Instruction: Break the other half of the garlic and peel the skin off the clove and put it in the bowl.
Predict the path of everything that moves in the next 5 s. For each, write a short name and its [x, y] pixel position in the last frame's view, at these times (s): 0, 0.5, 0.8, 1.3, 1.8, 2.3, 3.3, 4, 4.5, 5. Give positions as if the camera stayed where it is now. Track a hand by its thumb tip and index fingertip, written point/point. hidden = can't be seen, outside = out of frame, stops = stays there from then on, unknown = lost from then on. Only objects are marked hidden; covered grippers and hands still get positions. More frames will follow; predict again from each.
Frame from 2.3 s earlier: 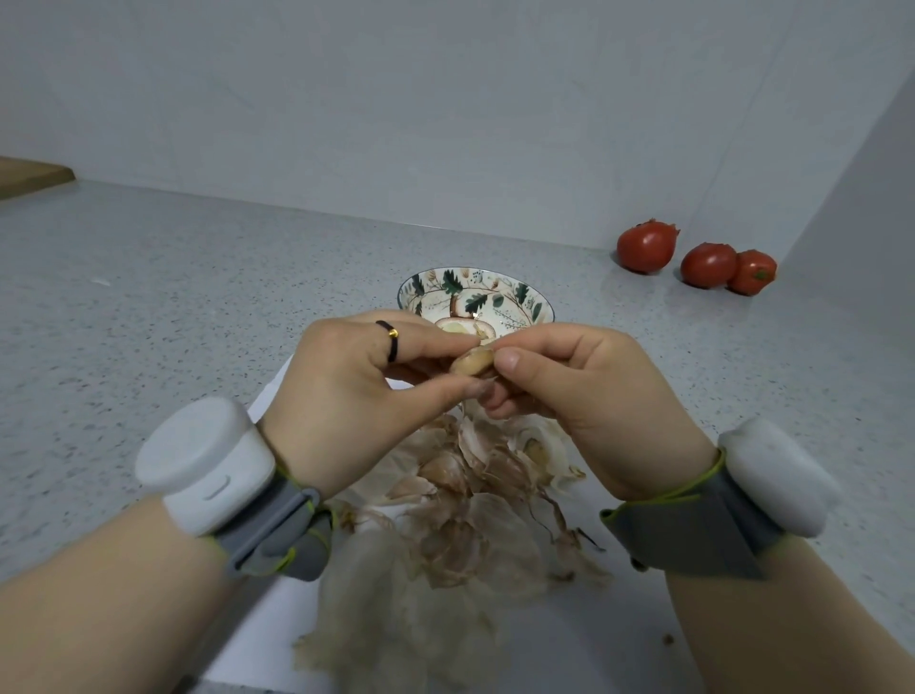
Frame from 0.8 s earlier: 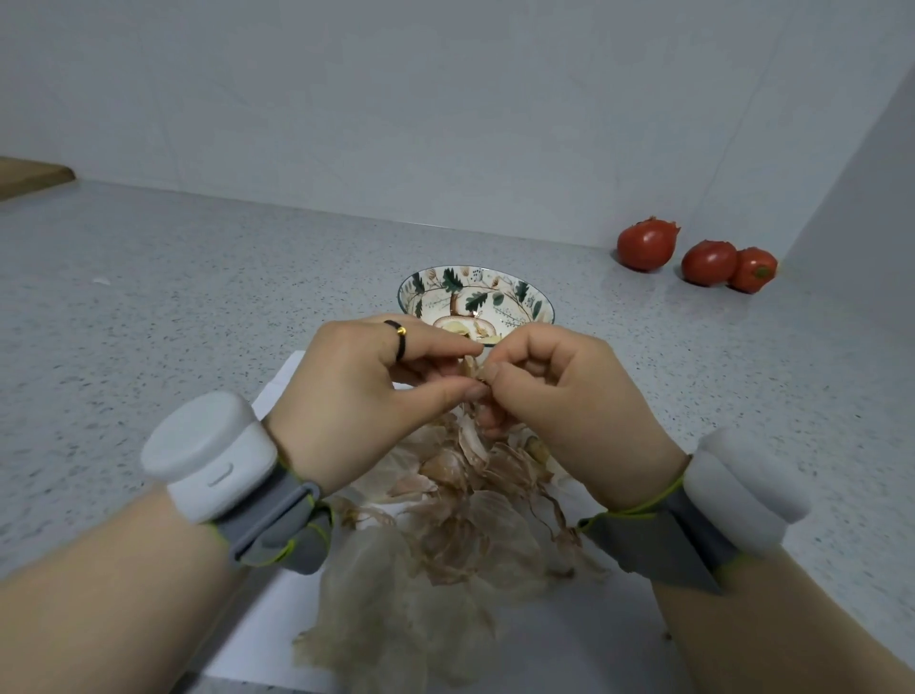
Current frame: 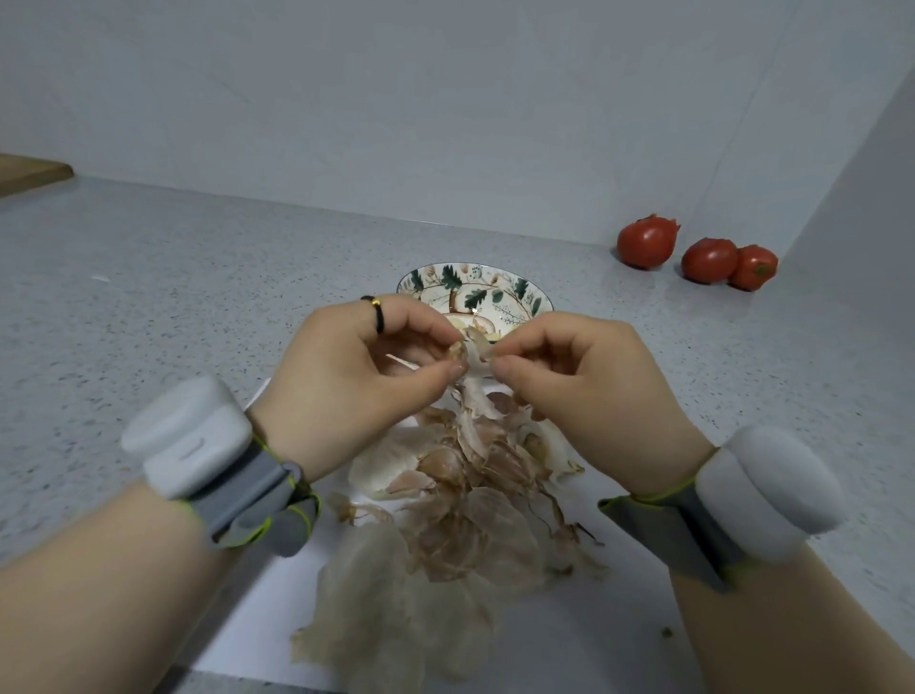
small tan garlic clove: [473, 353] [473, 372] [476, 362] [480, 348] [471, 343] [469, 337] hidden hidden hidden hidden
half garlic bulb: hidden hidden hidden hidden hidden hidden [352, 411] [449, 364] [448, 385] [449, 377]
left hand: [470, 368]/[474, 351] [494, 385]/[516, 338] [498, 391]/[489, 358] [477, 377]/[485, 349] [457, 346]/[473, 316] [462, 362]/[470, 312] [387, 357]/[368, 330] [467, 407]/[447, 358] [503, 388]/[459, 374] [470, 361]/[483, 362]
right hand: [481, 356]/[483, 372] [473, 368]/[465, 375] [476, 361]/[467, 368] [485, 350]/[478, 353] [489, 335]/[487, 346] [485, 342]/[488, 350] [511, 375]/[496, 391] [457, 344]/[488, 368] [444, 401]/[476, 367] [457, 372]/[489, 368]

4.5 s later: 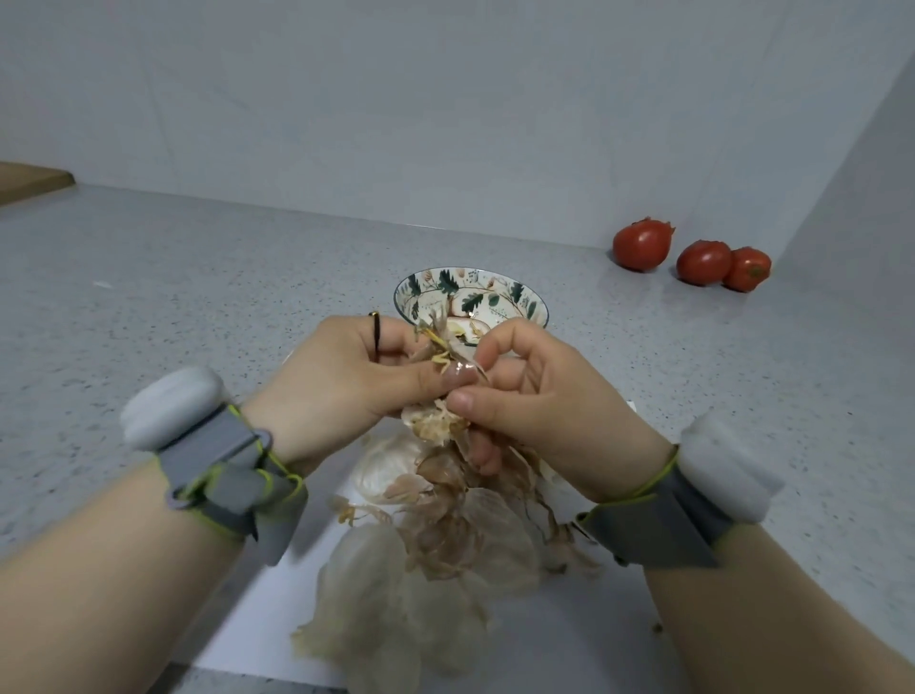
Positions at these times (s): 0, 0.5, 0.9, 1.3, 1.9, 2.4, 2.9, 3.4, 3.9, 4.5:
half garlic bulb: [445, 389] [445, 381] [451, 371] [449, 368] [460, 367] [464, 370] [469, 366] [463, 379] [477, 371] [482, 369]
left hand: [497, 392]/[456, 378] [465, 366]/[478, 366] [491, 360]/[487, 356] [471, 352]/[478, 379] [503, 341]/[484, 344] [483, 324]/[511, 366] [472, 308]/[500, 354] [466, 316]/[488, 437] [474, 318]/[489, 406] [509, 325]/[474, 382]
right hand: [441, 404]/[471, 371] [453, 376]/[485, 372] [475, 364]/[492, 358] [478, 359]/[489, 358] [472, 341]/[497, 348] [466, 326]/[476, 364] [479, 315]/[472, 348] [464, 308]/[457, 391] [489, 314]/[491, 387] [482, 282]/[441, 357]

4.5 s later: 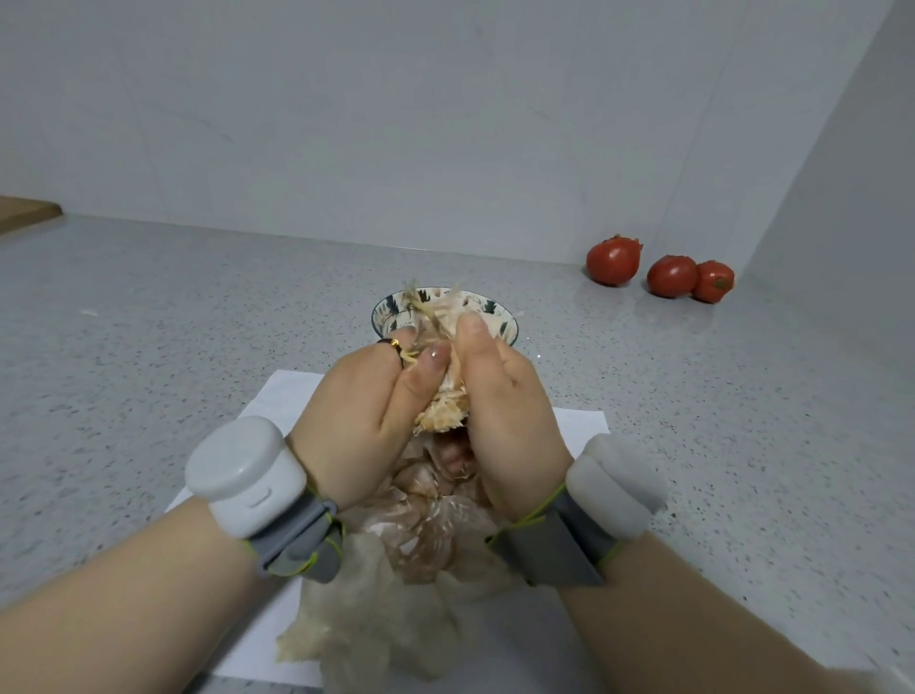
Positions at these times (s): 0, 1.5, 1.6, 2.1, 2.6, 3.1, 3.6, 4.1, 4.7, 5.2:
half garlic bulb: [445, 381] [445, 375] [446, 376] [400, 378] [423, 376] [433, 376] [439, 370] hidden hidden hidden
sprouted garlic clove: hidden hidden hidden hidden hidden hidden [426, 351] [428, 346] [427, 342] [452, 364]
plump garlic clove: hidden hidden hidden hidden hidden hidden [455, 377] [462, 385] [469, 426] hidden
left hand: [461, 339]/[439, 393] [431, 320]/[426, 422] [448, 323]/[441, 424] [407, 354]/[432, 340] [422, 315]/[464, 410] [441, 328]/[407, 418] [420, 309]/[436, 361] [434, 367]/[447, 402] [426, 384]/[447, 382] [449, 382]/[458, 359]
right hand: [443, 301]/[412, 371] [457, 331]/[452, 368] [461, 329]/[450, 362] [480, 360]/[524, 413] [400, 391]/[428, 374] [415, 391]/[426, 390] [431, 375]/[433, 371] [450, 377]/[461, 385] [453, 422]/[453, 405] [442, 378]/[433, 348]

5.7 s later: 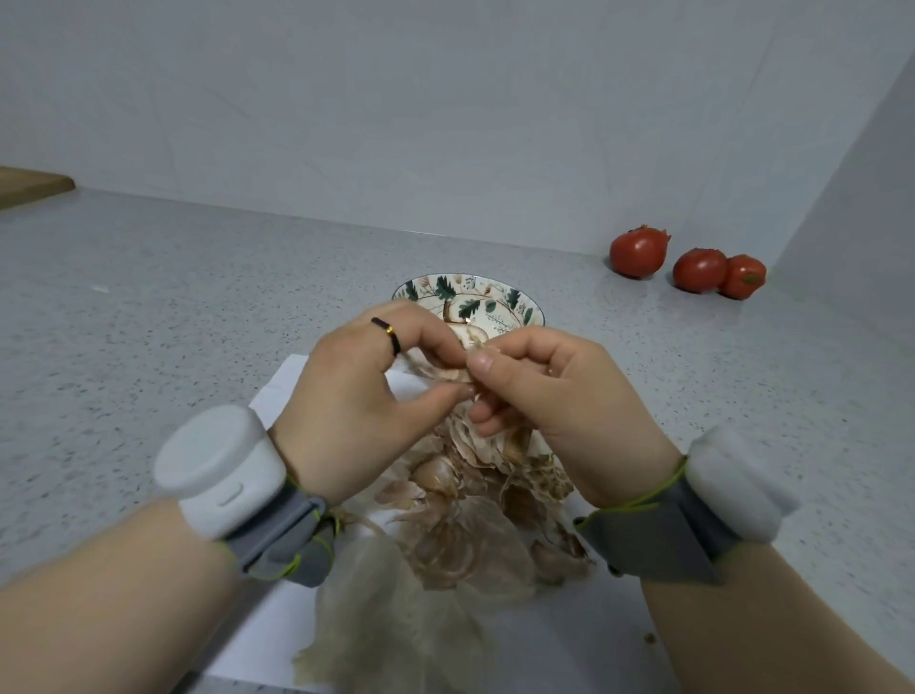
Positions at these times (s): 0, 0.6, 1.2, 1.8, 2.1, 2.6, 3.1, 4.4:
sprouted garlic clove: [472, 363] [474, 356] [473, 361] [421, 303] [467, 346] [478, 342] [464, 346] [469, 364]
left hand: [484, 376]/[473, 356] [496, 378]/[494, 347] [491, 370]/[498, 344] [415, 301]/[435, 299] [472, 356]/[486, 331] [473, 363]/[480, 341] [474, 378]/[484, 352] [480, 378]/[496, 325]
right hand: [460, 360]/[458, 368] [486, 351]/[460, 356] [483, 352]/[465, 362] [492, 384]/[476, 401] [478, 343]/[490, 388] [466, 357]/[486, 362] [485, 353]/[452, 348] [478, 354]/[458, 347]

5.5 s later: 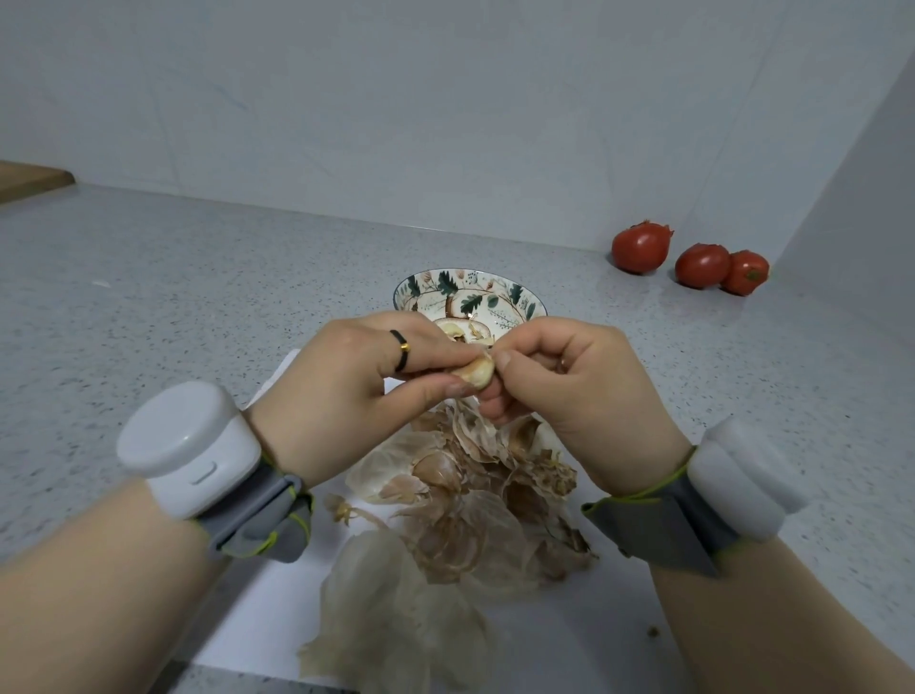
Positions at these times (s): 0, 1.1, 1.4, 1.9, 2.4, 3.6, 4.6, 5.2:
sprouted garlic clove: [476, 371] [469, 354] [458, 329] [454, 348] [461, 348] [422, 301] hidden hidden
plump garlic clove: hidden hidden hidden hidden hidden hidden [492, 353] [484, 377]
left hand: [480, 382]/[500, 329] [490, 375]/[501, 354] [452, 334]/[482, 312] [446, 341]/[457, 324] [472, 362]/[462, 333] [433, 309]/[431, 284] [506, 374]/[508, 334] [500, 370]/[513, 372]
right hand: [484, 359]/[477, 378] [488, 342]/[485, 360] [537, 313]/[518, 328] [507, 299]/[449, 351] [461, 352]/[444, 373] [460, 380]/[443, 383] [493, 334]/[489, 350] [491, 353]/[484, 355]

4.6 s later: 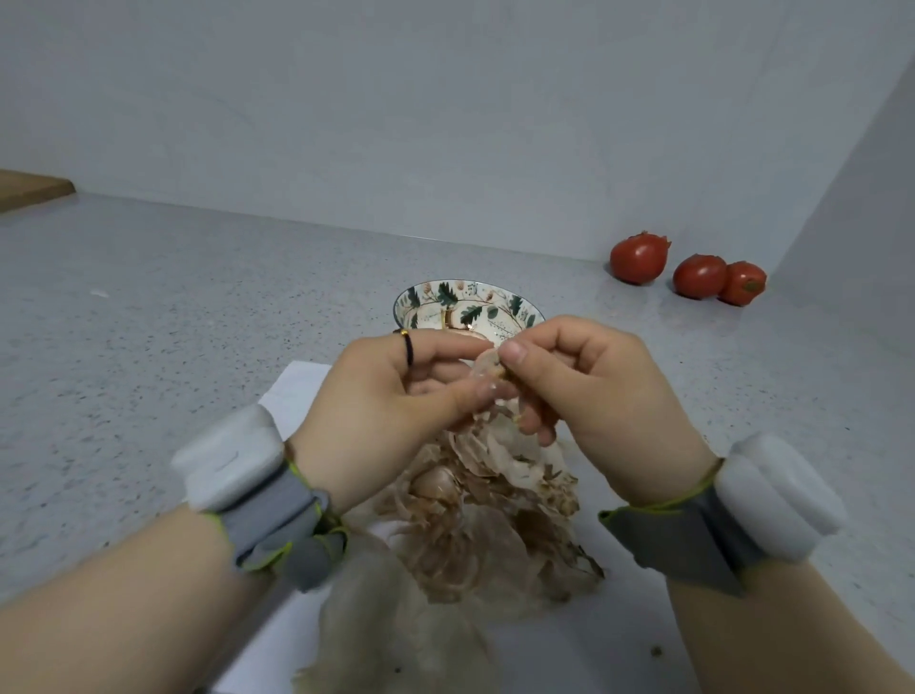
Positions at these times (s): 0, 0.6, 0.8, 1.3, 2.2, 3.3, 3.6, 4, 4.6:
plump garlic clove: [493, 368] [485, 392] [489, 382] [485, 347] [458, 368] [485, 345] [522, 319] [502, 338] [468, 368]
left hand: [507, 389]/[509, 349] [502, 386]/[515, 387] [507, 394]/[510, 362] [470, 336]/[503, 355] [448, 348]/[473, 371] [455, 337]/[479, 348] [453, 339]/[478, 362] [472, 332]/[473, 337] [462, 368]/[476, 350]
right hand: [494, 348]/[490, 364] [492, 369]/[485, 370] [490, 369]/[468, 341] [476, 351]/[460, 318] [458, 371]/[443, 368] [447, 352]/[453, 377] [528, 319]/[475, 309] [484, 356]/[486, 330] [473, 370]/[464, 366]

